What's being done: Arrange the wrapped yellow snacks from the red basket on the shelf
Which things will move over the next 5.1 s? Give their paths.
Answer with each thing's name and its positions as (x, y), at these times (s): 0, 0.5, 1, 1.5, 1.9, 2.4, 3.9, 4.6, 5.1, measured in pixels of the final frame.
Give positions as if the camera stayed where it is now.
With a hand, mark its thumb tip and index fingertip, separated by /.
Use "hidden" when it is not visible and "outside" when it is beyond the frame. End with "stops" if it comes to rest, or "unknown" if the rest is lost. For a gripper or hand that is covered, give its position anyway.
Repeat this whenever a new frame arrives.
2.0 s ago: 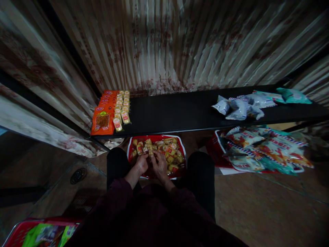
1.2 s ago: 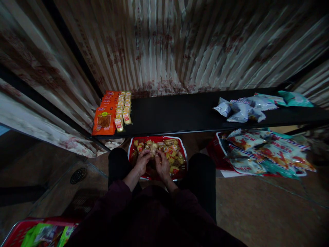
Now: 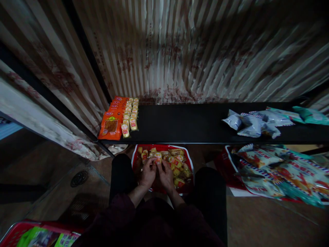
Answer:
wrapped yellow snack with red label: (157, 159) (153, 152) (143, 139) (137, 129) (136, 127) (134, 126) (133, 125) (134, 128) (134, 128)
left hand: (156, 165)/(157, 160) (150, 158)/(150, 152) (140, 146)/(141, 140) (134, 141)/(135, 133) (133, 139)/(134, 131) (132, 139)/(133, 130) (133, 138)/(132, 129) (126, 126)/(122, 118) (123, 100)/(123, 100)
right hand: (158, 163)/(158, 160) (155, 156)/(156, 151) (145, 144)/(147, 139) (140, 133)/(141, 129) (138, 130)/(139, 126) (137, 130)/(138, 125) (135, 130)/(136, 125) (139, 123)/(143, 118) (141, 107)/(143, 107)

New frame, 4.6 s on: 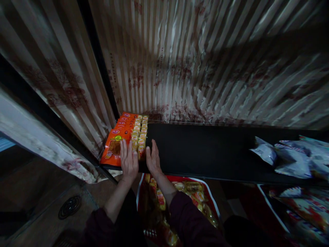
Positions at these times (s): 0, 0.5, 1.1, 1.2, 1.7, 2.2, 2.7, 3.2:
left hand: (134, 153)/(130, 141) (132, 119)/(131, 118) (134, 117)/(136, 117) (135, 117)/(135, 117) (128, 124)/(130, 124) (131, 137)/(132, 133) (131, 137)/(132, 132) (120, 140)/(118, 135)
right hand: (149, 148)/(152, 140) (151, 128)/(152, 126) (149, 123)/(148, 122) (149, 123)/(148, 122) (153, 132)/(153, 129) (148, 139)/(147, 136) (149, 139)/(148, 137) (153, 142)/(151, 138)

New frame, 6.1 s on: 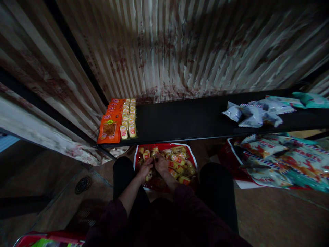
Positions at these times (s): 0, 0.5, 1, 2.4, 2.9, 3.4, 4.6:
wrapped yellow snack with red label: (155, 152) (155, 156) stops
left hand: (152, 167)/(153, 158) (153, 165)/(154, 156) (155, 161)/(154, 153) (157, 160)/(154, 156) (155, 160)/(155, 158) (156, 161)/(154, 159) (157, 163)/(156, 160)
right hand: (157, 162)/(156, 155) (158, 157)/(159, 153) (160, 155)/(158, 152) (161, 160)/(157, 156) (162, 160)/(160, 155) (163, 160)/(159, 156) (159, 163)/(158, 158)

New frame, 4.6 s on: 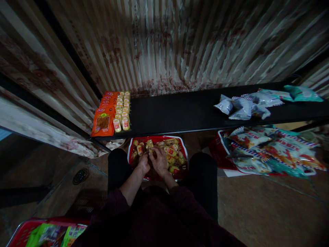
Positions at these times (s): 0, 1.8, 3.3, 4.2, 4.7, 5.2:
wrapped yellow snack with red label: (150, 148) (154, 149) (142, 115) (138, 100) (137, 96) (135, 94)
left hand: (150, 154)/(149, 151) (151, 153)/(151, 147) (140, 122)/(141, 116) (137, 105)/(138, 103) (136, 102)/(137, 99) (135, 100)/(136, 97)
right hand: (152, 153)/(151, 149) (156, 152)/(155, 149) (144, 121)/(144, 118) (141, 105)/(141, 103) (139, 100)/(139, 99) (138, 99)/(138, 97)

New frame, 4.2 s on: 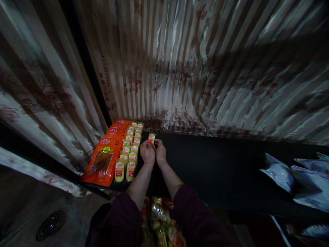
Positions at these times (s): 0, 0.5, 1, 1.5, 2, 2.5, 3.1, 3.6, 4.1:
wrapped yellow snack with red label: (151, 139) (150, 132) (148, 129) stops
left hand: (148, 144)/(150, 141) (148, 138)/(149, 135) (147, 136)/(148, 132) (146, 135)/(147, 131) (146, 135)/(148, 132) (148, 136)/(148, 132) (150, 141)/(151, 138) (150, 150)/(153, 148) (149, 165)/(153, 160)
right hand: (153, 145)/(154, 141) (151, 137)/(152, 135) (151, 134)/(151, 132) (150, 134)/(150, 132) (150, 134)/(150, 132) (150, 135)/(149, 131) (153, 140)/(152, 137) (152, 149)/(151, 147) (153, 163)/(150, 157)

